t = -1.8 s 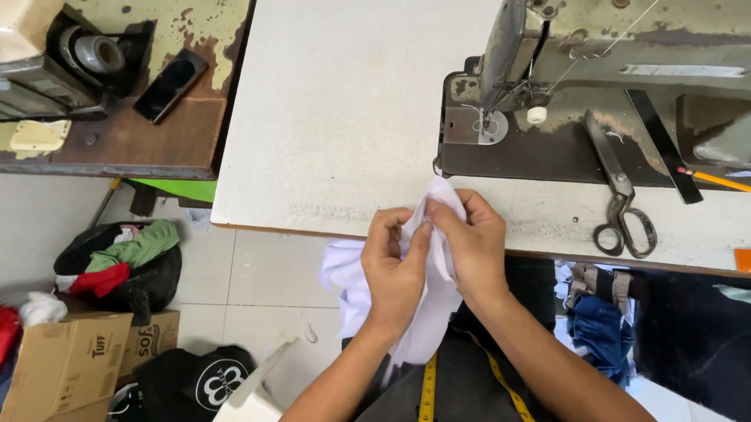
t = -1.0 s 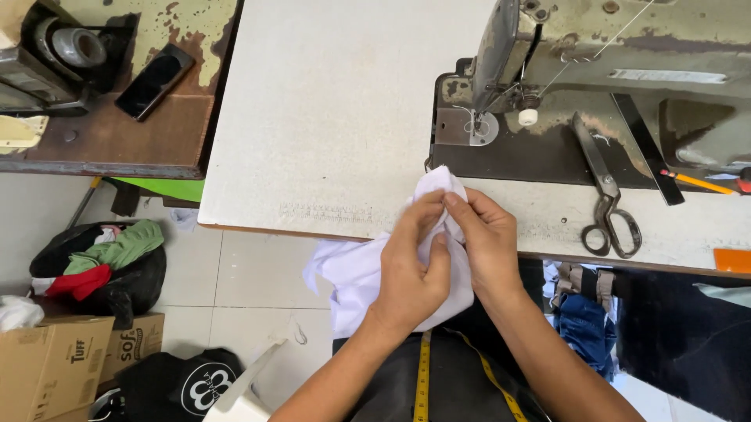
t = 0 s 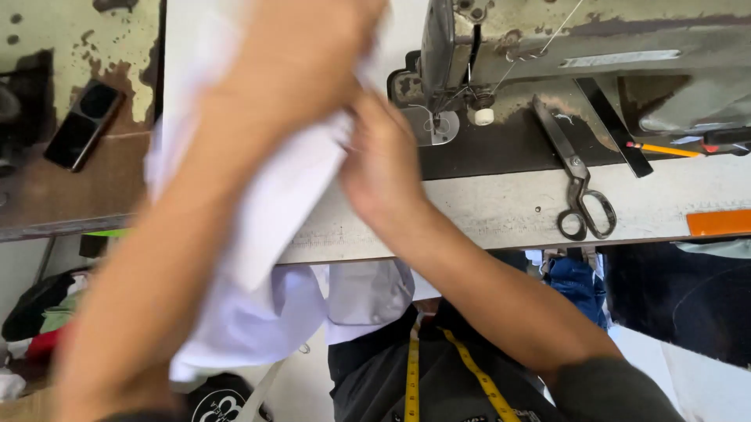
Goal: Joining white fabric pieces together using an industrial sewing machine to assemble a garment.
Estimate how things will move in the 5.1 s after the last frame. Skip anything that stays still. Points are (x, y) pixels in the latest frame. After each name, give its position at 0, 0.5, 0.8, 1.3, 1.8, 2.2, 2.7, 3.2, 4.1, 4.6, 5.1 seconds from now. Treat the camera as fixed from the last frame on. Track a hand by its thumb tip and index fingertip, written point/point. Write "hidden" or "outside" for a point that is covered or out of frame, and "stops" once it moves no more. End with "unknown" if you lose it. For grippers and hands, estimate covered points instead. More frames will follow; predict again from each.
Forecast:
white fabric garment: (264, 205) (326, 225) (327, 225) (331, 223) stops
left hand: (329, 76)/(337, 65) (428, 145)/(419, 145) (430, 146)/(423, 133) (427, 151)/(423, 145) (423, 140)/(420, 137) (421, 139)/(417, 138) (420, 136)/(417, 136) (417, 134)/(416, 136) (411, 134)/(411, 131) stops
right hand: (339, 100)/(331, 79) (448, 131)/(451, 140) (439, 176)/(426, 164) (432, 178)/(420, 169) (427, 159)/(417, 159) (425, 157)/(424, 162) (427, 156)/(423, 153) (431, 158)/(424, 147) (430, 159)/(422, 145) (426, 150)/(422, 146) (426, 148)/(425, 150)

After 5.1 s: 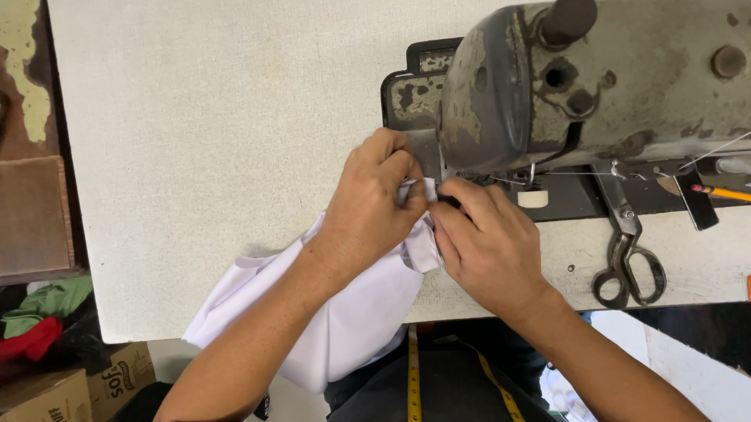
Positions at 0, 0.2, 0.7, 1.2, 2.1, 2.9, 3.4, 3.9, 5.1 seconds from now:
white fabric garment: (317, 298) (315, 297) (317, 300) (325, 304) (337, 280) (337, 271) (336, 271) (347, 276) (219, 289)
left hand: (416, 182)/(416, 179) (418, 183)/(417, 183) (415, 184)/(415, 185) (428, 247)/(435, 201) (450, 234)/(451, 181) (454, 227)/(456, 178) (456, 235)/(458, 186) (369, 354)/(276, 349) (389, 212)/(376, 228)
right hand: (439, 208)/(437, 209) (440, 224)/(428, 213) (441, 246)/(424, 205) (449, 245)/(432, 207) (479, 155)/(485, 151) (625, 163)/(607, 167) unknown

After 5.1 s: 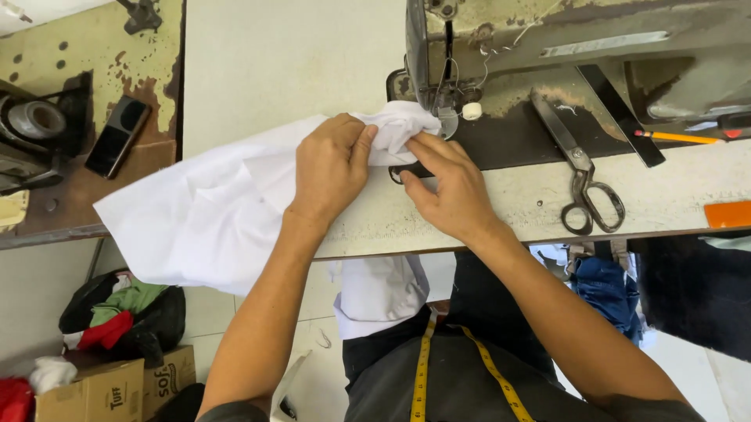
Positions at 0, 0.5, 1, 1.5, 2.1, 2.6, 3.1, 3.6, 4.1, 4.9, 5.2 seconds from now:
white fabric garment: (264, 197) (292, 208) (314, 211) (320, 214) (335, 221) (337, 217) stops
left hand: (375, 126)/(369, 146) (413, 147)/(389, 144) (393, 150)/(382, 96) (425, 123)/(406, 126) (417, 140)/(415, 135) (407, 142)/(406, 130) (404, 160)/(396, 134) (409, 160)/(408, 144) (432, 153)/(424, 159) (443, 160)/(438, 163) (444, 171)/(441, 171)
right hand: (406, 172)/(402, 137) (423, 173)/(420, 175) (439, 178)/(449, 154) (431, 185)/(433, 159) (425, 188)/(416, 158) (425, 199)/(439, 155) (431, 192)/(428, 190) (426, 191)/(426, 160) (417, 206)/(426, 179) (418, 223)/(429, 200) (458, 173)/(444, 142)

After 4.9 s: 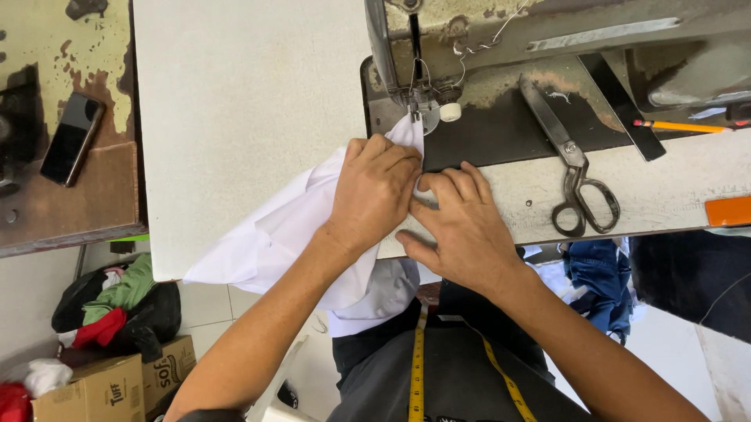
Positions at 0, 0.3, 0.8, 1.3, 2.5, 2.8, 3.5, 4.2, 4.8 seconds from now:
white fabric garment: (317, 223) (315, 222) (320, 226) (321, 221) (316, 216) (317, 217) (321, 229) (330, 217) (333, 215)
left hand: (422, 163)/(417, 166) (423, 177)/(421, 175) (405, 179)/(404, 157) (399, 168)/(402, 151) (399, 149)/(401, 127) (394, 161)/(387, 121) (390, 137)/(382, 133) (367, 128)/(372, 131) (373, 140)/(373, 134)
right hand: (397, 233)/(410, 207) (440, 177)/(423, 142) (431, 188)/(416, 170) (429, 176)/(413, 159) unknown

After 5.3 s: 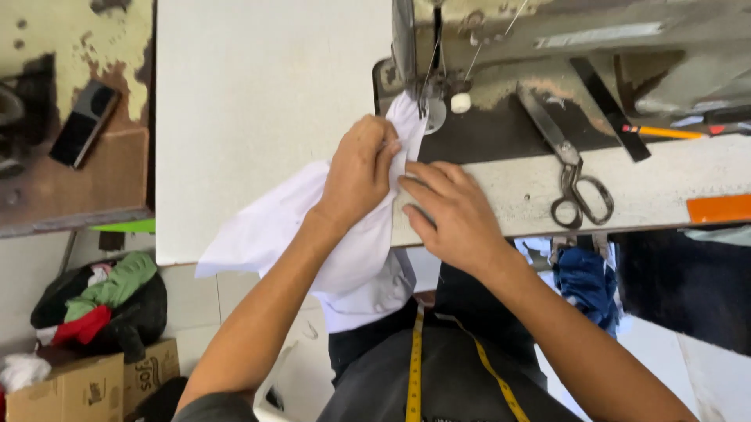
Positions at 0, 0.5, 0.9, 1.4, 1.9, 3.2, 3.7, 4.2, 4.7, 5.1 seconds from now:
left hand: (398, 142)/(392, 146) (384, 158)/(382, 131) (387, 158)/(382, 135) (387, 160)/(385, 137) (389, 160)/(384, 136) (404, 151)/(395, 156) (395, 149)/(378, 140) (382, 127)/(381, 125) (423, 158)/(413, 137) (414, 143)/(411, 147)
right hand: (408, 206)/(399, 185) (414, 199)/(410, 168) (406, 185)/(403, 159) (419, 177)/(414, 169) (415, 185)/(413, 179) (424, 150)/(419, 151) (422, 180)/(418, 183) (415, 199)/(418, 183) (415, 213)/(418, 182) (418, 212)/(417, 180)

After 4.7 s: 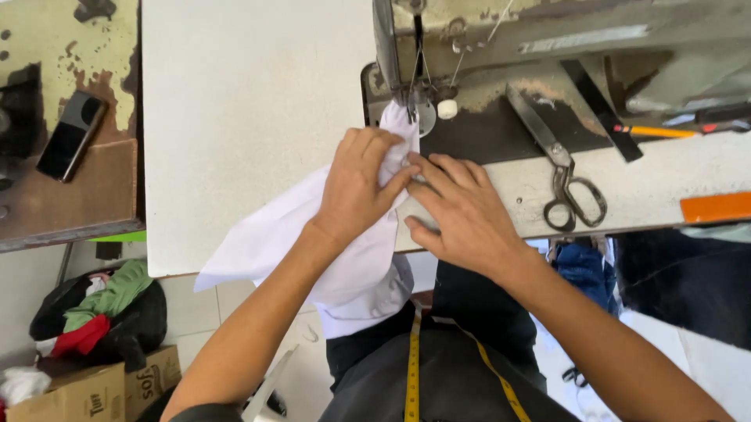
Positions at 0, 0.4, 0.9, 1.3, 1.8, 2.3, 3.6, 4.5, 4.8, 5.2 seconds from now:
white fabric garment: (326, 220) (326, 220) (329, 221) (326, 221) (327, 216) (322, 208) (323, 214) (314, 212) stops
left hand: (412, 165)/(401, 144) (403, 150)/(400, 155) (413, 160)/(412, 164) (414, 168)/(414, 164) (408, 170)/(406, 153) (399, 159)/(396, 135) (389, 149)/(394, 143) (379, 149)/(385, 127) (391, 154)/(395, 140) (391, 137)/(395, 136)
right hand: (406, 221)/(408, 190) (408, 220)/(407, 187) (408, 218)/(412, 190) (409, 221)/(414, 190) (408, 217)/(406, 179) (410, 203)/(407, 162) (411, 206)/(418, 172) (408, 144)/(411, 151) (413, 144)/(412, 151) (390, 189)/(389, 158)

